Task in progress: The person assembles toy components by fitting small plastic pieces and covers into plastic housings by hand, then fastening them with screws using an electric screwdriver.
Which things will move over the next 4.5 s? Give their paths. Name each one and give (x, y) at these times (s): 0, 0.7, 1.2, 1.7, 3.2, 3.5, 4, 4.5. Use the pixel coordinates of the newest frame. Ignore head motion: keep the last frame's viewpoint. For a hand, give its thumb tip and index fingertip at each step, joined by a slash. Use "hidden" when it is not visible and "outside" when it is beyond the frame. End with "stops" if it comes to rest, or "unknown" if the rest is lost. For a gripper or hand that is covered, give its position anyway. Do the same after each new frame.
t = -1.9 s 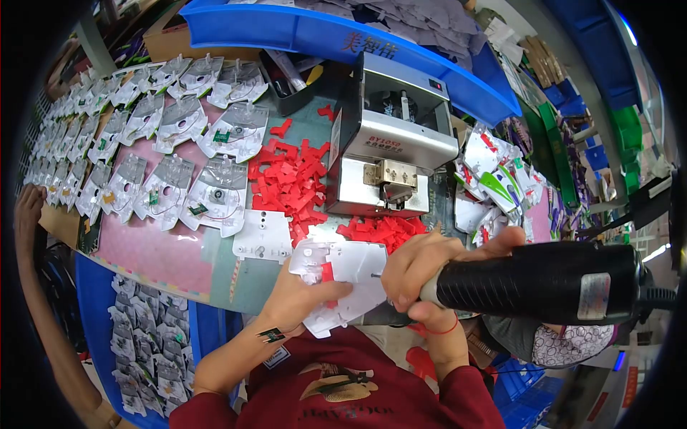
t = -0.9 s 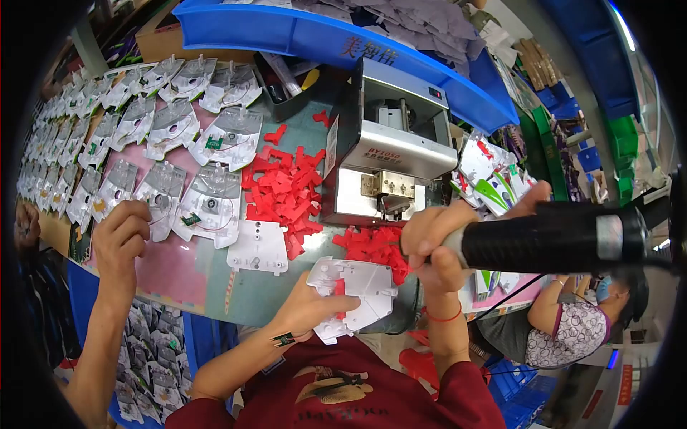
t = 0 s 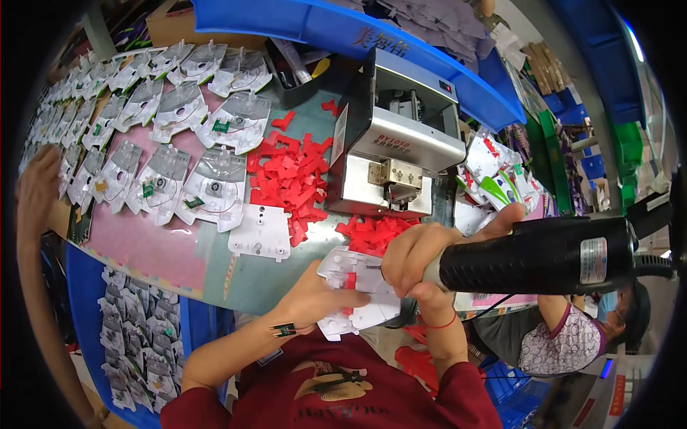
black electric screwdriver: (526, 257) (549, 267) (538, 224) (520, 300) (496, 224) stops
white and green toy housing with cover: (356, 290) (361, 275) (341, 260) (349, 270) (425, 331) (497, 328) hidden hidden
left hand: (368, 299)/(370, 271) (366, 283)/(368, 257) (352, 266)/(345, 239) (361, 273)/(355, 244) (414, 342)/(447, 313) (439, 364)/(464, 309) (404, 329)/(415, 298) (347, 325)/(359, 305)
right hand: (409, 294)/(415, 276) (436, 253)/(442, 243) (422, 255)/(425, 246) (406, 345)/(411, 322) (455, 324)/(453, 311) (536, 319)/(525, 312) (543, 246)/(543, 240) (471, 283)/(463, 276)

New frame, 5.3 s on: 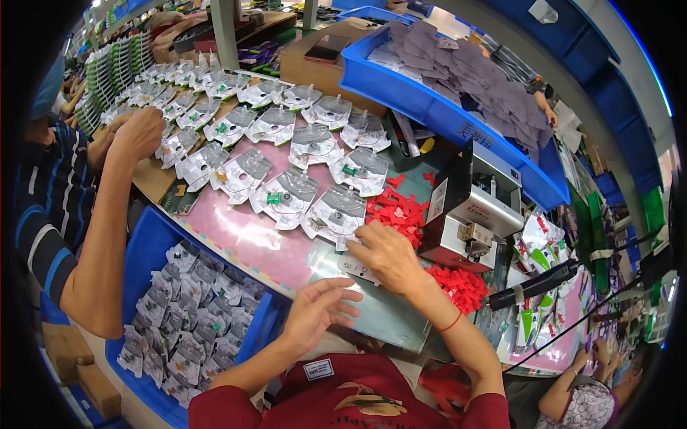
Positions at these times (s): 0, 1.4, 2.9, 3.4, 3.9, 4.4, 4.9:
white and grey toy housing: hidden (200, 278) (365, 300) (444, 312) (430, 321) (429, 324) (390, 292)
left hand: (340, 291)/(349, 283) (197, 287)/(197, 280) (356, 343)/(366, 313) (443, 353)/(442, 322) (427, 361)/(431, 344) (427, 358)/(429, 343) (393, 319)/(396, 296)
right hand: (366, 255)/(359, 247) (405, 304)/(388, 294) (453, 339)/(450, 329) (449, 351)/(456, 334) (436, 372)/(440, 363) (418, 389)/(421, 382) (455, 352)/(460, 344)

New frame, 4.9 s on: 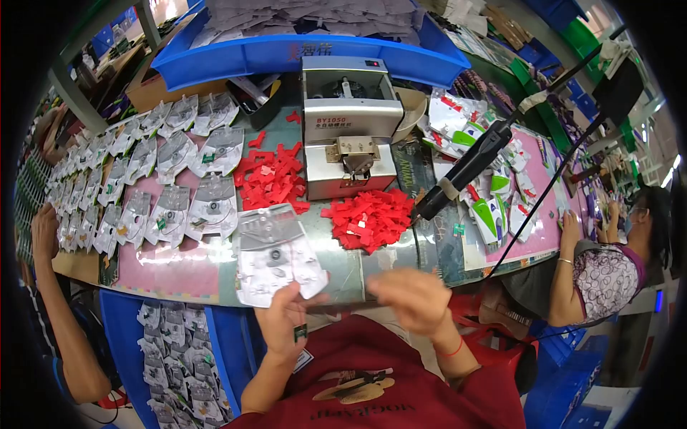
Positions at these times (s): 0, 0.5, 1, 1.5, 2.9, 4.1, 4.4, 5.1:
white and grey toy housing: (277, 257) (283, 255) (298, 258) (298, 266) (281, 322) (334, 334) (332, 331) (309, 325)
small red plastic piece: hidden (366, 229) (342, 252) (310, 266) (282, 333) (327, 345) (328, 343) (306, 336)
small red plastic piece: hidden hidden hidden hidden (281, 225) (327, 323) (325, 319) (302, 315)
left hand: (290, 285)/(289, 258) (295, 282)/(288, 255) (317, 282)/(306, 274) (324, 292)/(318, 285) (267, 334)/(265, 303) (318, 343)/(331, 314) (316, 338)/(325, 315) (294, 330)/(304, 302)
right hand: (380, 294)/(375, 284) (382, 239)/(371, 228) (366, 267)/(358, 258) (337, 292)/(324, 274) (310, 240)/(295, 232) (322, 317)/(316, 313) (324, 315)/(318, 313) (272, 233)/(265, 214)

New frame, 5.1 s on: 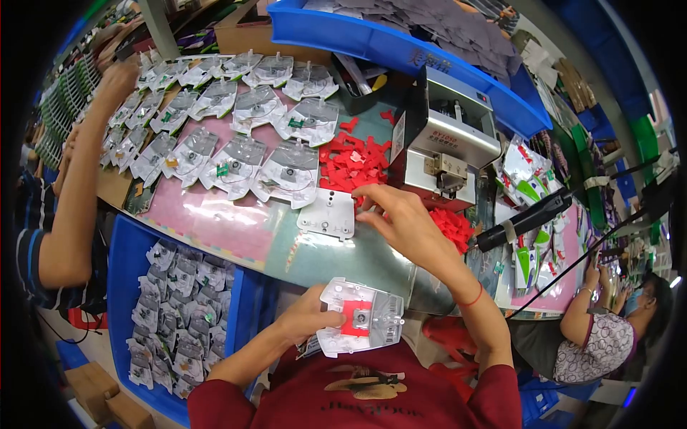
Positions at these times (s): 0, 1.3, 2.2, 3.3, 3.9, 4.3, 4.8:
white and grey toy housing: (360, 319) (396, 295) (418, 299) (415, 300) (411, 299) (409, 297) (407, 287)
white plastic cover plate: (327, 213) (432, 298) (449, 297) (446, 297) (436, 299) (430, 294) (424, 282)
small red plastic piece: (353, 328) (390, 307) (417, 313) (414, 314) (407, 313) (402, 309) (399, 297)
small red plastic piece: (355, 307) (394, 283) (417, 285) (414, 286) (409, 286) (402, 285) (397, 280)
left hand: (346, 320)/(359, 295) (387, 299)/(401, 274) (412, 303)/(426, 272) (407, 302)/(423, 276) (405, 302)/(420, 274) (397, 300)/(409, 270) (393, 294)/(405, 265)
right hand: (360, 220)/(358, 200) (455, 280)/(458, 275) (469, 295)/(468, 286) (461, 299)/(463, 290) (454, 308)/(453, 294) (425, 330)/(431, 265) (412, 316)/(425, 259)

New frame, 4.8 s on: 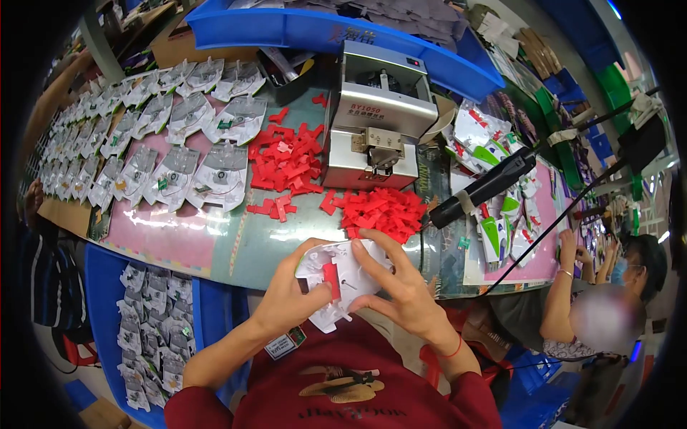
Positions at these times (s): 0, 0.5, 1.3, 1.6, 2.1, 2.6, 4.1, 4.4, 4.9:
black electric screwdriver: (488, 184) (488, 184) (476, 162) (518, 168) (501, 137) (508, 186) (496, 146) (500, 186) (510, 211)
white and grey toy housing: (341, 279) (340, 275) (335, 265) (325, 244) (315, 221) (320, 228) (346, 245) stops
white plastic cover plate: (361, 271) (359, 272) (352, 262) (343, 237) (331, 216) (338, 221) (365, 245) stops
small red plastic piece: (330, 271) (328, 267) (317, 259) (311, 241) (303, 222) (309, 226) (337, 239) (342, 242) (348, 238)
left hand: (327, 287)/(338, 254) (345, 283)/(341, 255) (338, 273)/(335, 242) (334, 252)/(330, 223) (325, 231)/(321, 206) (330, 234)/(324, 213) (353, 252)/(354, 226) (358, 258)/(362, 231) (360, 254)/(365, 234)
right hand: (355, 309)/(354, 246) (364, 292)/(377, 235) (448, 172)/(460, 163) (445, 165)/(458, 141) (395, 124)/(407, 110) (384, 194)/(384, 183) (400, 169)/(391, 172) (375, 229)/(379, 205) (377, 229)/(386, 214)

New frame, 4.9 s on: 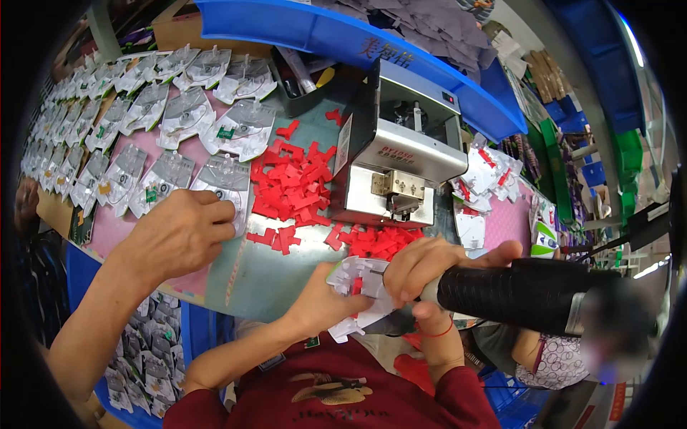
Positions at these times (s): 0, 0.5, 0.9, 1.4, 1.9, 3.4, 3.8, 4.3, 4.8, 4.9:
black electric screwdriver: (526, 295) (532, 192) (528, 281) (514, 332) (521, 285) (494, 241) stops
white and grey toy housing: (363, 294) (342, 276) (343, 275) (353, 286) (351, 289) (538, 284) (542, 248) hidden hidden hidden
white plastic cover plate: (378, 294) (359, 269) (361, 266) (372, 279) (369, 280) (535, 288) hidden hidden hidden hidden
small red plastic piece: (357, 284) (331, 270) (332, 266) (345, 276) (336, 283) hidden hidden hidden hidden hidden
white and grey toy housing: (224, 190) (224, 190) (224, 190) (224, 190) (224, 190) (224, 190) (224, 190) (224, 190) (216, 197) (218, 208)
left hand: (370, 304)/(375, 281) (351, 284)/(350, 257) (353, 279)/(347, 253) (365, 289)/(360, 266) (359, 296)/(353, 270) (398, 343)/(410, 304) (370, 330)/(378, 299) (231, 275)/(239, 261) (220, 234)/(224, 224) (226, 248)/(228, 230)
right hand: (410, 313)/(418, 295) (433, 192)/(441, 186) (435, 328)/(495, 249) (411, 368)/(426, 345) (478, 300)/(508, 257) (543, 296)/(539, 286) (532, 263)/(541, 258) (493, 324)/(499, 325) (390, 345)/(375, 348) (387, 345)/(371, 348)

